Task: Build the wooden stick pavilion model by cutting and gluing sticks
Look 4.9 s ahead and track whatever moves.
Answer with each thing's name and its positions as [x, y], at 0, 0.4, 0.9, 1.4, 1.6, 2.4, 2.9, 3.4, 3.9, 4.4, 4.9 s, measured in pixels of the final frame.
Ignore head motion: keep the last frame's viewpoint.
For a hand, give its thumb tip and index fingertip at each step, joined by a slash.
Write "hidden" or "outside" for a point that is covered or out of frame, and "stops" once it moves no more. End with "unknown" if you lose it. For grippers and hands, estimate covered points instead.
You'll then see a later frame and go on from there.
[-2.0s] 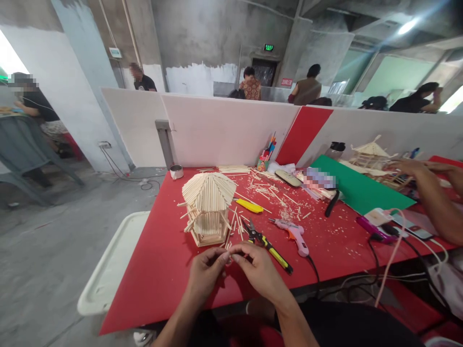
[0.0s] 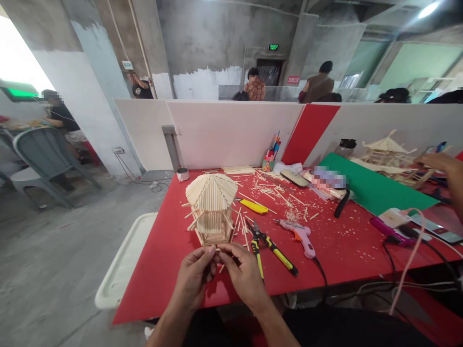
short wooden stick: [216, 250] [218, 252] [213, 251] [209, 247] [206, 249] [200, 248] [195, 241] [193, 230] [195, 226] stops
left hand: [218, 247]/[219, 255] [218, 250]/[217, 261] [212, 248]/[215, 255] [210, 248]/[212, 252] [207, 250]/[210, 258] [204, 250]/[204, 258] [196, 243]/[196, 247] [196, 233]/[194, 241] [197, 230]/[194, 238] stops
right hand: [220, 251]/[214, 250] [222, 254]/[218, 262] [226, 256]/[224, 266] [222, 252]/[218, 252] [215, 250]/[206, 244] [205, 258]/[200, 247] [205, 255]/[202, 238] [208, 260]/[202, 246] [208, 264]/[201, 253] [212, 264]/[204, 256] [213, 264]/[206, 256]

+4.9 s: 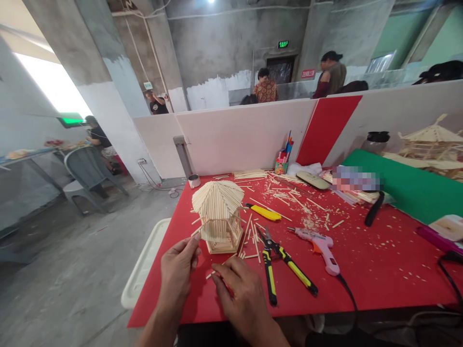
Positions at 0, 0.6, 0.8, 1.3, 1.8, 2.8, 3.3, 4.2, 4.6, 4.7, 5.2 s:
pink hot glue gun: [321, 243] [321, 243] [321, 243] [318, 240] [318, 241] [263, 229] [259, 230] [258, 235] [255, 236] [253, 237] [263, 235]
short wooden stick: [198, 232] [198, 232] [198, 232] [213, 258] [220, 259] [195, 251] [198, 255] [200, 252] [197, 253] [196, 252] [200, 255]
left hand: [203, 236]/[199, 247] [203, 237]/[198, 247] [202, 237]/[198, 246] [214, 261]/[212, 267] [222, 261]/[220, 269] [194, 254]/[197, 258] [199, 258]/[203, 265] [202, 255]/[201, 265] [198, 255]/[200, 258] [196, 255]/[198, 257] [198, 257]/[202, 261]
right hand: [218, 275]/[211, 266] [218, 274]/[212, 265] [219, 274]/[211, 266] [318, 252]/[325, 242] [325, 255]/[328, 249] [240, 248]/[261, 249] [241, 247]/[264, 236] [244, 252]/[262, 246] [240, 253]/[259, 249] [240, 254]/[258, 250] [248, 252]/[270, 241]

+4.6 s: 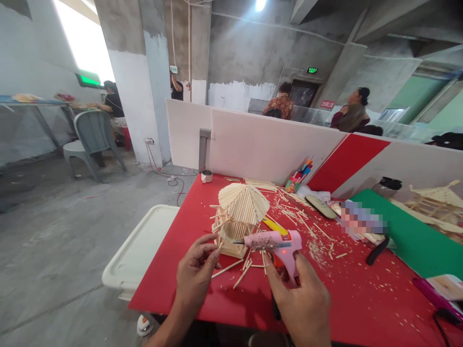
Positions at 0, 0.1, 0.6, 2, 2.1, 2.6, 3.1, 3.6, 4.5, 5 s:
pink hot glue gun: [279, 245] [277, 245] [285, 246] [316, 258] stops
short wooden stick: hidden hidden hidden hidden hidden hidden hidden [275, 251] [229, 245] [217, 235]
left hand: [223, 249]/[222, 253] [220, 249]/[219, 251] [223, 252]/[220, 256] [243, 273]/[239, 277] [241, 271]/[237, 279] [234, 268]/[234, 272] [240, 267]/[239, 273] [247, 272]/[251, 277] [233, 257]/[231, 270] [219, 242]/[219, 245]
right hand: [269, 258]/[282, 258] [267, 258]/[281, 259] [274, 259]/[290, 253] [283, 261]/[276, 259] [278, 263]/[271, 262] [270, 265]/[264, 265] [270, 248]/[269, 250] [280, 253]/[274, 257] [245, 257]/[238, 252] [227, 262]/[219, 263]

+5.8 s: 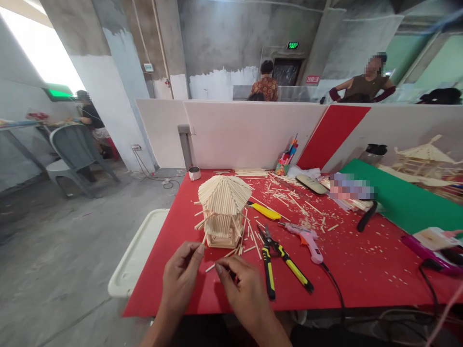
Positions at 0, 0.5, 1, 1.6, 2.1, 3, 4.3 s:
thin wooden stick: hidden hidden hidden [254, 210] [233, 261] [202, 227] [203, 225]
left hand: [204, 248]/[205, 258] [236, 266]/[237, 274] [234, 264]/[236, 268] [230, 265]/[238, 266] [237, 266]/[236, 275] [203, 230]/[204, 240] [206, 226]/[205, 235]
right hand: [223, 264]/[216, 265] [268, 256]/[267, 252] [259, 221]/[261, 218] [255, 215]/[256, 214] [233, 259]/[235, 265] [223, 269]/[220, 272] [229, 275]/[225, 280]

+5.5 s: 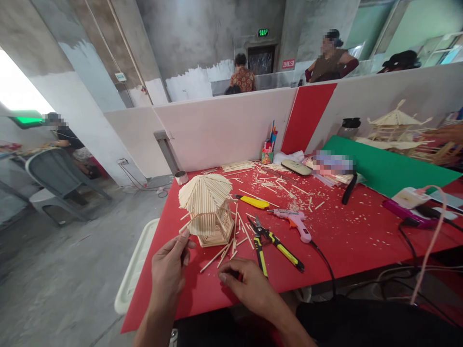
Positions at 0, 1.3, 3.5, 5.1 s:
black and yellow cutting pliers: [263, 237] [260, 242] [256, 282] [255, 281]
thin wooden stick: [187, 229] hidden [237, 262] [237, 271]
left hand: [190, 232]/[191, 239] [219, 264]/[220, 270] [242, 254]/[239, 268] [242, 258]/[240, 271]
right hand: [223, 275]/[217, 281] [260, 259]/[271, 235] [261, 335]/[246, 288] [262, 325]/[248, 270]

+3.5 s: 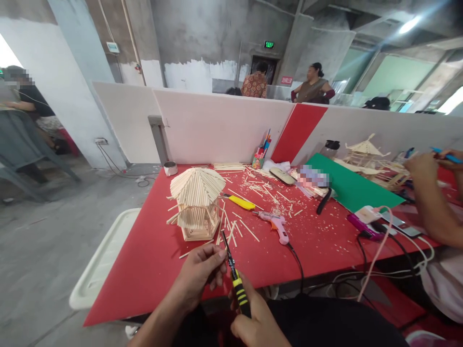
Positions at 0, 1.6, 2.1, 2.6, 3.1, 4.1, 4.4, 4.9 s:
black and yellow cutting pliers: [237, 278] [236, 277] [230, 283] [224, 288] [232, 261] [232, 253] stops
thin wooden stick: [222, 256] [221, 265] [180, 251] [173, 235] [171, 230] [173, 225] stops
left hand: [228, 249]/[223, 262] [229, 252]/[224, 266] [183, 247]/[185, 249] [176, 238]/[174, 240] [174, 234]/[174, 241] [179, 226]/[176, 239] stops
right hand: [237, 327]/[226, 283] [238, 317]/[229, 266] unknown

